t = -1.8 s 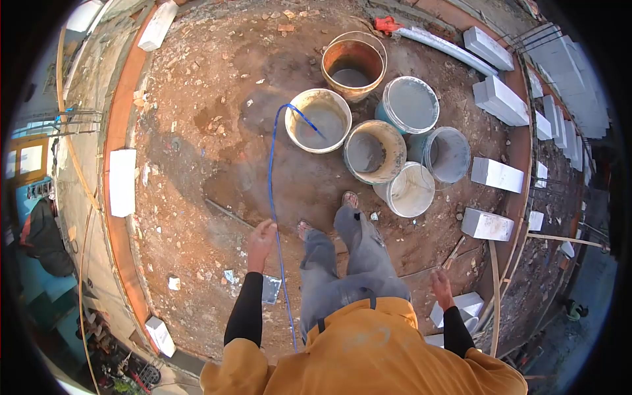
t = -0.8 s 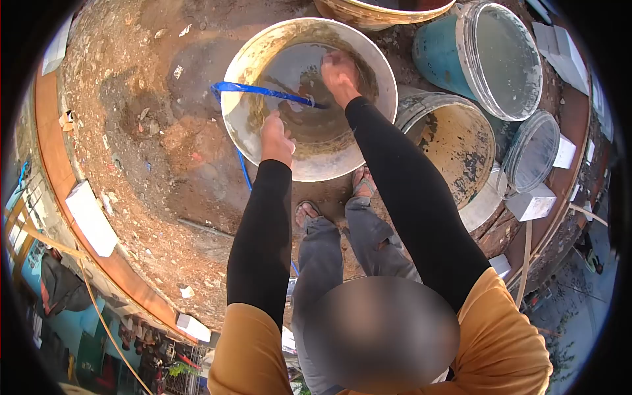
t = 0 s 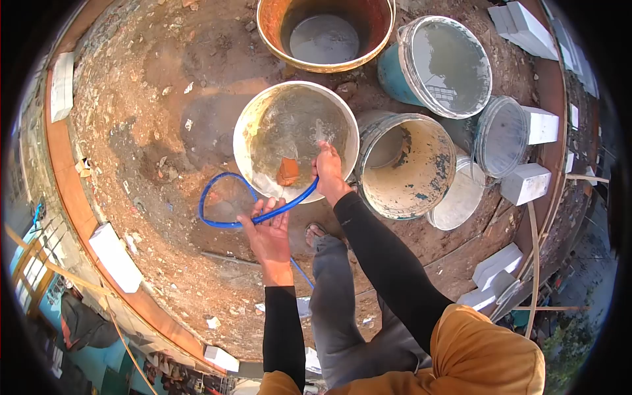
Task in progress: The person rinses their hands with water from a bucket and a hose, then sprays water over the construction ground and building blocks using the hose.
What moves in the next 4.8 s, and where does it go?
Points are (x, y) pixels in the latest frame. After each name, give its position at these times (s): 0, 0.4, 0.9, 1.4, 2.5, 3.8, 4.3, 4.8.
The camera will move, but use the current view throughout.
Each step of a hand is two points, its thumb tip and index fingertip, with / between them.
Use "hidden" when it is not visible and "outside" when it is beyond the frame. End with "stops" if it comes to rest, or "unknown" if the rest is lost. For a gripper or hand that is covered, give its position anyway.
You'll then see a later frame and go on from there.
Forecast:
blue water hose with a brick piece tied on: (269, 214) (287, 281) (328, 376) (426, 384) (520, 333) (599, 275) (601, 260) (602, 260)
left hand: (233, 219)/(262, 199) (279, 302)/(270, 290) (331, 344)/(308, 325) (377, 350)/(365, 341) (492, 340)/(481, 342) (603, 274)/(601, 273) (601, 256)/(600, 252) (601, 259)/(600, 255)
right hand: (326, 143)/(320, 144) (315, 197)/(304, 194) outside/(409, 388) (536, 383)/(541, 366) (566, 318)/(568, 310) (598, 271)/(598, 269) (603, 261)/(603, 260) (602, 264)/(603, 263)

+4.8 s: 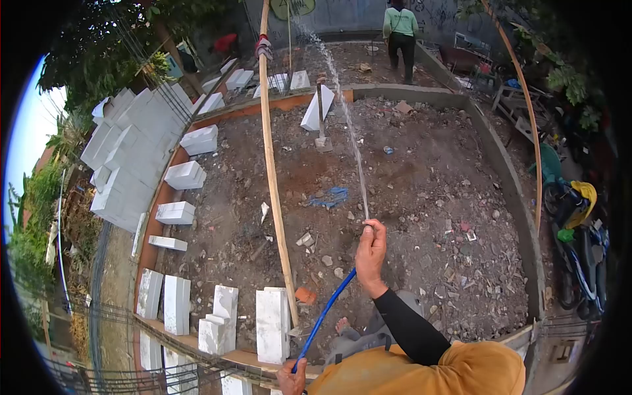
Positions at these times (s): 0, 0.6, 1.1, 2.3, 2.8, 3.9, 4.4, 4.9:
blue water hose with a brick piece tied on: (323, 313) (435, 245) (445, 237) (457, 234) (463, 226) (462, 227) (462, 230) (468, 224)
left hand: (301, 361)/(299, 361) (416, 297)/(413, 305) (438, 276)/(431, 286) (450, 268)/(439, 279) (460, 263)/(451, 275) (457, 268)/(450, 279) (457, 268)/(448, 278) (463, 264)/(456, 275)
right hand: (366, 230)/(364, 224) (438, 176)/(434, 174) (454, 175)/(451, 173) (452, 172)/(449, 170) (456, 159)/(453, 158) (457, 157)/(453, 155) (455, 157)/(452, 155) (460, 151)/(456, 150)

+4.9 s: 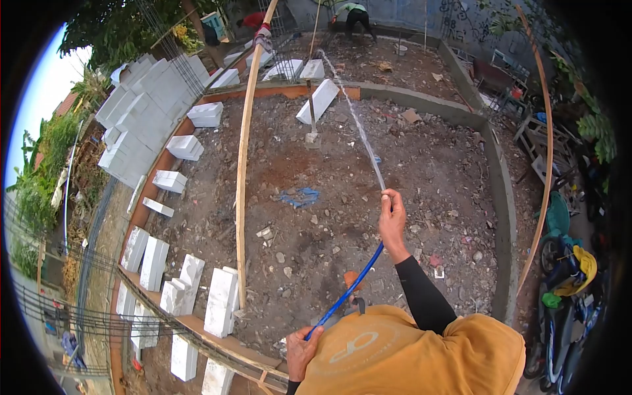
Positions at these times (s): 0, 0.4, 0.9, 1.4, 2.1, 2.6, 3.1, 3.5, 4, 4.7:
blue water hose with a brick piece tied on: (351, 289) (350, 290) (353, 287) (334, 292) (195, 288) (174, 287) (174, 289) stops
left hand: (322, 328)/(317, 333) (321, 333)/(319, 337) (325, 329)/(321, 334) (308, 331)/(304, 335) (202, 332)/(209, 338) (183, 327)/(190, 334) (180, 326)/(189, 333) (176, 329)/(186, 340) stops
right hand: (387, 197)/(384, 194) (383, 195)/(380, 191) (386, 186)/(383, 183) (360, 193)/(358, 191) (194, 197)/(194, 195) (171, 208)/(172, 205) (169, 220)/(170, 216) (165, 221)/(166, 217) (166, 222)/(168, 219) (168, 224)/(169, 221)

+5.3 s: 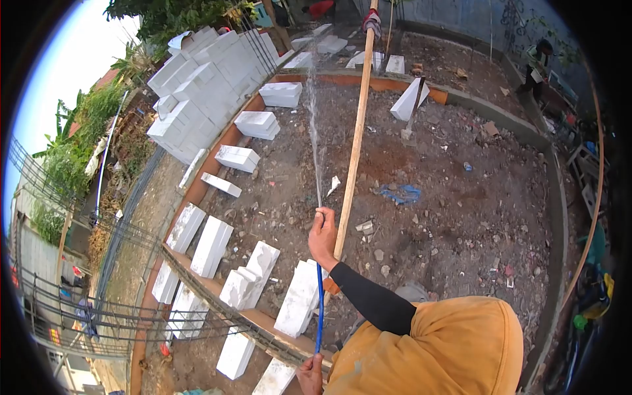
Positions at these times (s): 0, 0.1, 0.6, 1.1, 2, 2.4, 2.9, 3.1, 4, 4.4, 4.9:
left hand: (317, 356)/(326, 359) (319, 357)/(325, 362) (313, 361)/(316, 366) (314, 361)/(320, 371) (314, 365)/(320, 374) (312, 365)/(318, 375) (319, 361)/(325, 367) stops
right hand: (320, 214)/(319, 210) (317, 216)/(317, 213) (314, 220)/(313, 216) (312, 222)/(312, 219) (305, 225)/(305, 222) (308, 220)/(307, 218) (316, 208)/(315, 205) (317, 205)/(316, 202) (323, 197)/(322, 194) stops

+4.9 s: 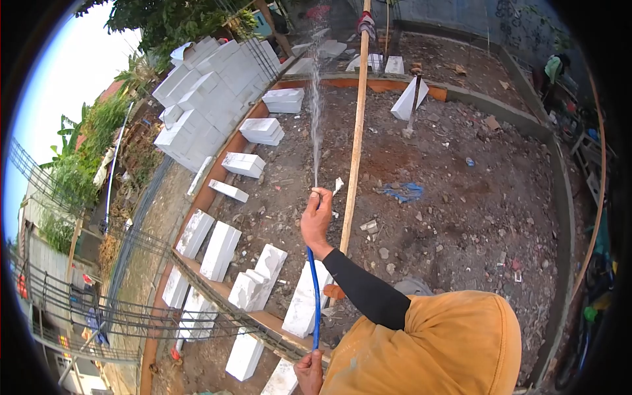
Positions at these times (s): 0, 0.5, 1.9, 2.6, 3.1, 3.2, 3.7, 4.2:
right hand: (315, 193)/(315, 190) (312, 194)/(313, 191) (308, 211)/(308, 209) (315, 195)/(316, 192) (314, 197)/(314, 194) stops

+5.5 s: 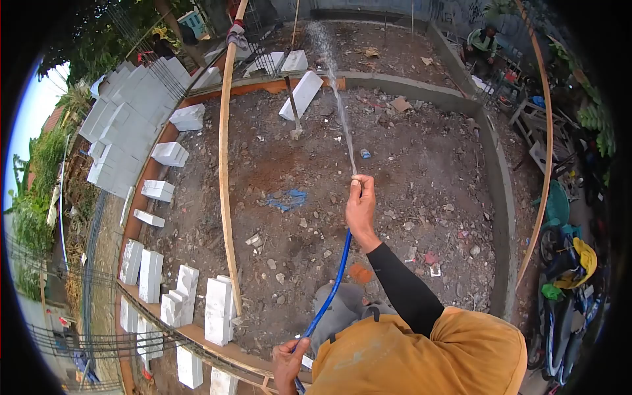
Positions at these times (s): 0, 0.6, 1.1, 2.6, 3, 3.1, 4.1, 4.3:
blue water hose with a brick piece tied on: (335, 287) (343, 248) hidden (439, 312) (440, 311) (439, 313) stops
left hand: (307, 339)/(304, 344) (336, 311)/(337, 315) unknown
right hand: (356, 182)/(355, 180) (368, 145)/(366, 143) unknown

